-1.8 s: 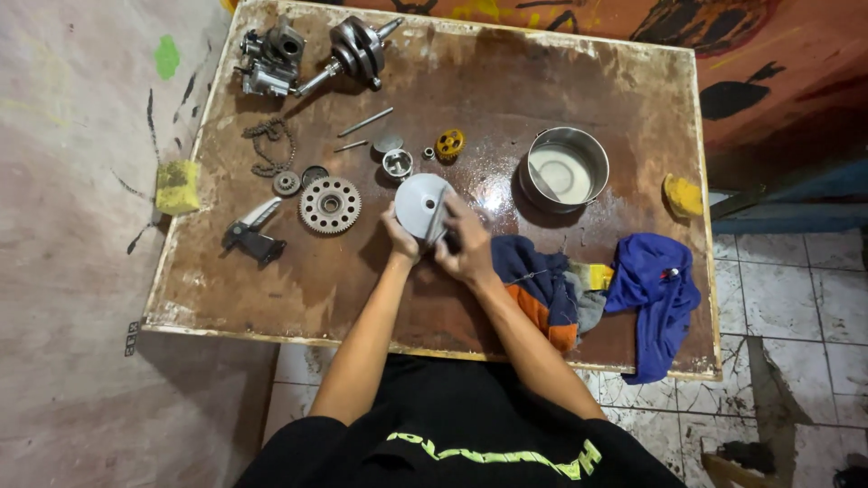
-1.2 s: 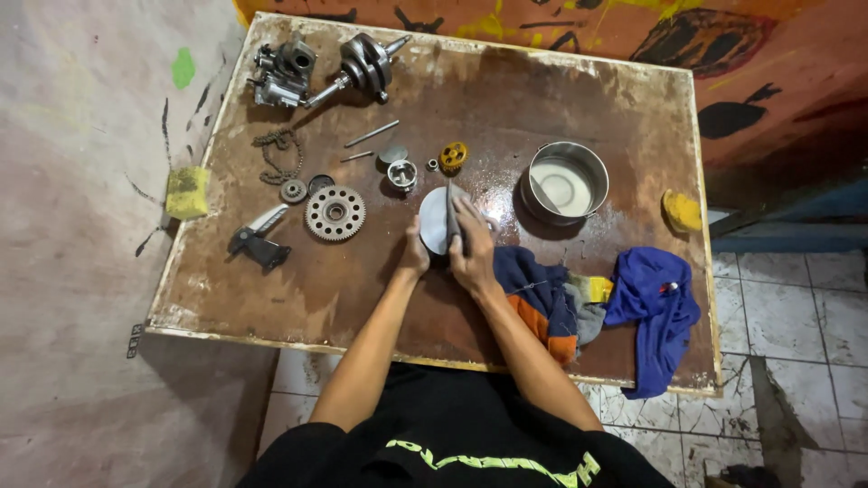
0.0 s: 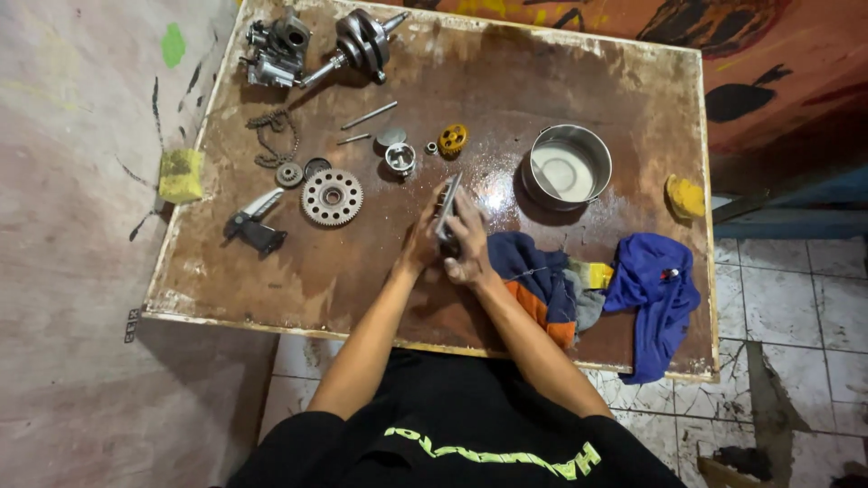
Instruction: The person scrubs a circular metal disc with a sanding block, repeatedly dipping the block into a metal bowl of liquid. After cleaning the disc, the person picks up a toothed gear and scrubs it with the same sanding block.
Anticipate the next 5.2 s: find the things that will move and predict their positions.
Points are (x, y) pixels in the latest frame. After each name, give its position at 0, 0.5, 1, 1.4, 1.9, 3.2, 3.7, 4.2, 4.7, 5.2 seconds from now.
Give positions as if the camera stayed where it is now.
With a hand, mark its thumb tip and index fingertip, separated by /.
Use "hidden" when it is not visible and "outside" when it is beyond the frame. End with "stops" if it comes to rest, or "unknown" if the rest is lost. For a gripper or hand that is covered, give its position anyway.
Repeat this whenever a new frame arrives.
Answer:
circular silver metal disc: (446, 209) (450, 201) (417, 188) (409, 198) (435, 205) (415, 192) (424, 197) (421, 199) (432, 202) (416, 190)
grey sanding block: (450, 217) (456, 213) (437, 202) (420, 218) (441, 209) (431, 193) (419, 219) (431, 206) (439, 214) (431, 201)
left hand: (436, 214)/(451, 171) (442, 212)/(454, 176) (379, 194)/(408, 173) (372, 192)/(398, 158) (397, 197)/(426, 169) (372, 194)/(397, 165) (395, 198)/(418, 164) (387, 196)/(420, 171) (400, 199)/(411, 160) (390, 196)/(398, 164)
right hand: (453, 248)/(447, 202) (446, 230)/(460, 186) (429, 228)/(438, 190) (417, 257)/(416, 217) (432, 227)/(448, 186) (423, 234)/(428, 194) (420, 252)/(414, 215) (427, 228)/(437, 192) (437, 229)/(443, 194) (424, 231)/(437, 192)

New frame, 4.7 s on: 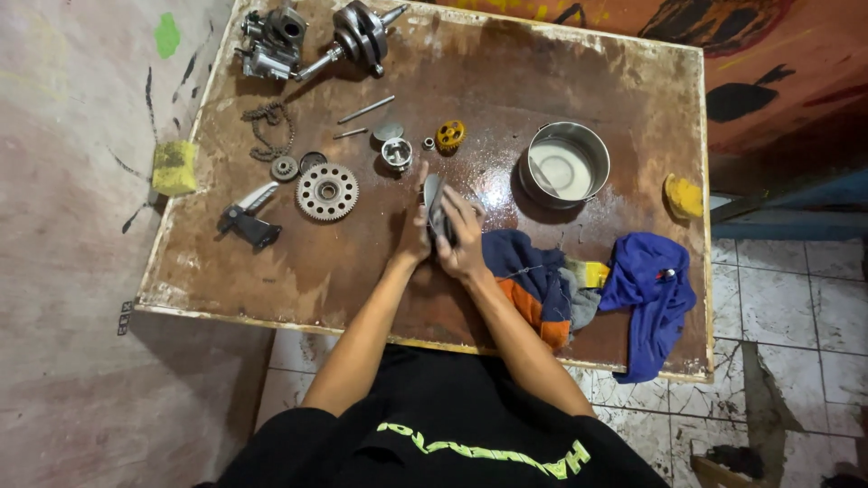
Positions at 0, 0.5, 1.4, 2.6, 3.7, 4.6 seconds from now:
circular silver metal disc: (434, 202) (417, 189) (428, 196) (405, 195) (412, 192) (411, 189)
grey sanding block: (441, 214) (432, 201) (424, 216) (418, 218) (544, 152) (548, 149)
left hand: (402, 199)/(412, 159) (391, 195)/(399, 163) (395, 190)/(416, 159) (371, 193)/(387, 156) (369, 184)/(401, 155) (367, 183)/(400, 155)
right hand: (438, 230)/(445, 194) (426, 231)/(439, 192) (422, 249)/(428, 209) (424, 255)/(419, 218) (547, 163)/(550, 157) (559, 159)/(558, 152)

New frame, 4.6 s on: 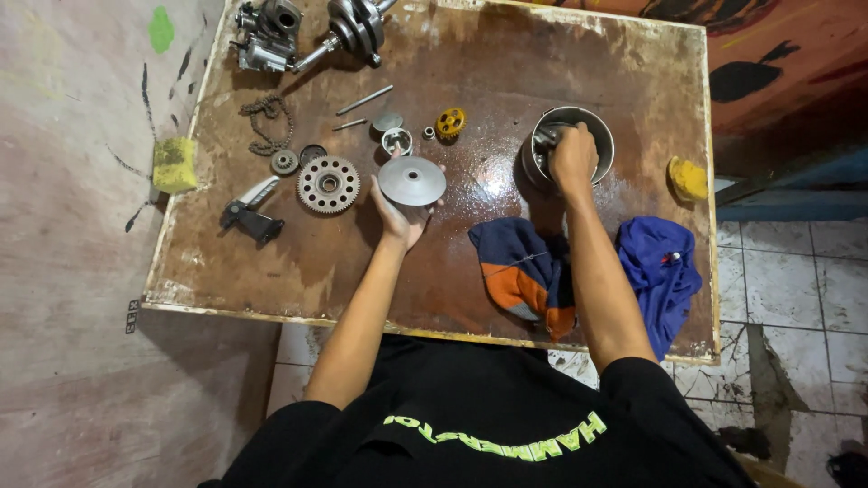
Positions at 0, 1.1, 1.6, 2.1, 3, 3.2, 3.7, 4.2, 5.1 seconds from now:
circular silver metal disc: (411, 180) (425, 185) (425, 192) (425, 187) (433, 185) (429, 188) (423, 184) (423, 192) (427, 198)
grey sanding block: (548, 137) (423, 199) (421, 203) (440, 191) (419, 199) (442, 191) (428, 183) (434, 188) (436, 199)
left hand: (367, 174)/(400, 146) (390, 177)/(421, 153) (389, 179)/(422, 150) (388, 176)/(420, 152) (401, 181)/(436, 155) (400, 176)/(431, 153) (384, 181)/(417, 160) (382, 180)/(419, 154) (398, 183)/(435, 169)
right hand: (559, 146)/(558, 139) (402, 221)/(419, 174) (422, 220)/(420, 177) (420, 208)/(432, 166) (428, 213)/(426, 172) (432, 200)/(437, 162) (419, 216)/(414, 182) (434, 219)/(429, 209) (426, 210)/(422, 184)

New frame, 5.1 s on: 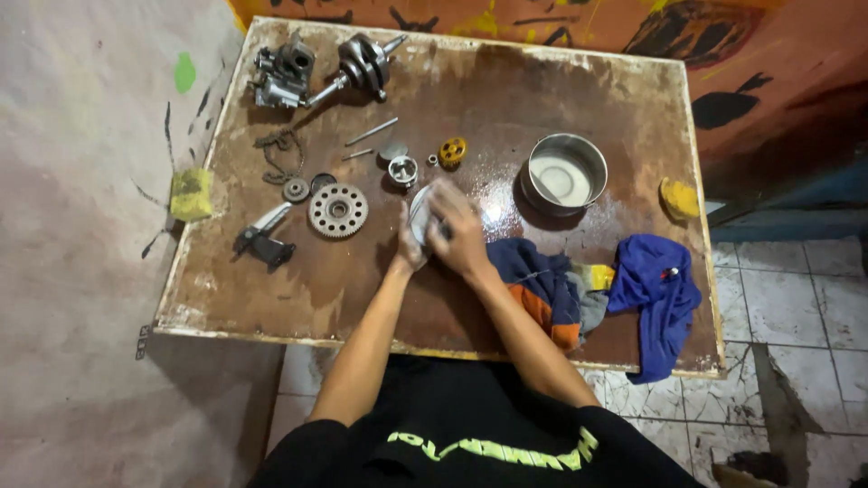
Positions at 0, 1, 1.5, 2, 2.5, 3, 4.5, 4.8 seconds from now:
grey sanding block: (438, 213) (432, 229) (440, 212) (440, 205) (431, 230) (448, 215) (421, 230) (437, 214)
left hand: (401, 200)/(436, 187) (408, 214)/(441, 199) (409, 225)/(443, 202) (407, 204)/(435, 181) (407, 204)/(439, 193) (406, 212)/(433, 200) (388, 199)/(428, 186) (388, 201)/(417, 190)
right hand: (429, 223)/(425, 198) (423, 252)/(437, 207) (430, 241)/(437, 203) (426, 238)/(448, 194) (427, 243)/(435, 207) (434, 234)/(448, 199) (426, 245)/(431, 215) (433, 230)/(441, 207)

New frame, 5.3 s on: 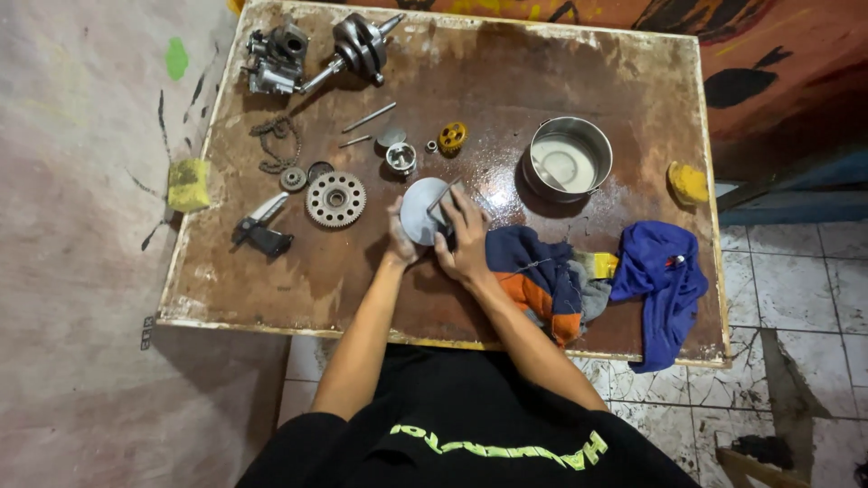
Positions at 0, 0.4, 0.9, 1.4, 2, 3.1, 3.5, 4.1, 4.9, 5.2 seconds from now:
circular silver metal disc: (427, 211) (433, 210) (429, 201) (429, 207) (429, 210) (411, 206) (413, 205) (435, 213) (424, 210) (435, 211)
grey sanding block: (446, 209) (447, 206) (423, 219) (433, 208) (429, 218) (421, 222) (434, 211) (457, 203) (447, 207) (459, 209)
left hand: (397, 197)/(433, 190) (399, 197)/(437, 189) (396, 195)/(437, 185) (400, 196)/(439, 188) (416, 209)/(444, 202) (358, 204)/(403, 183) (360, 203)/(410, 183) (389, 199)/(433, 186) (388, 199)/(422, 187) (396, 202)/(430, 191)
right hand: (438, 228)/(451, 194) (439, 227)/(451, 198) (423, 245)/(428, 215) (426, 244)/(439, 200) (417, 254)/(427, 208) (415, 256)/(417, 226) (420, 246)/(421, 219) (433, 233)/(440, 201) (430, 240)/(434, 211) (441, 240)/(446, 213)

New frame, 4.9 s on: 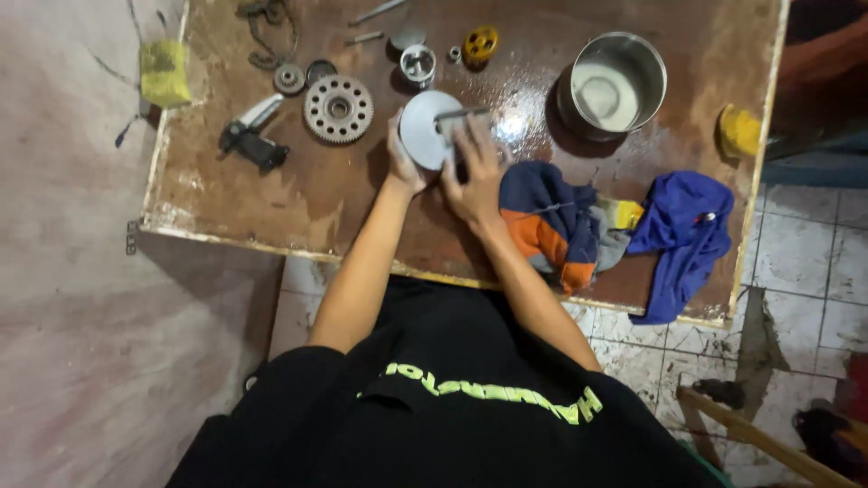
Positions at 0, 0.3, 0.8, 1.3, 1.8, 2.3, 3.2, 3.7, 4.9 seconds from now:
circular silver metal disc: (434, 129) (446, 131) (437, 136) (448, 134) (448, 128) (455, 125) (448, 123) (445, 129) (446, 131)
grey sanding block: (464, 130) (477, 132) (448, 136) (446, 134) (456, 130) (466, 124) (457, 110) stops
left hand: (394, 110)/(434, 99) (402, 115)/(443, 104) (400, 121)/(447, 114) (403, 110)/(465, 107) (406, 103)/(460, 97) (420, 101)/(472, 101) (411, 101)/(463, 98) (411, 104)/(460, 100) (416, 107)/(456, 102)
right hand: (440, 167)/(449, 134) (453, 168)/(462, 136) (449, 163)/(447, 140) (444, 169)/(443, 135) (446, 157)/(455, 133) (456, 146)/(462, 116) (434, 152)/(450, 110) (434, 157)/(454, 111) (432, 163)/(458, 115)

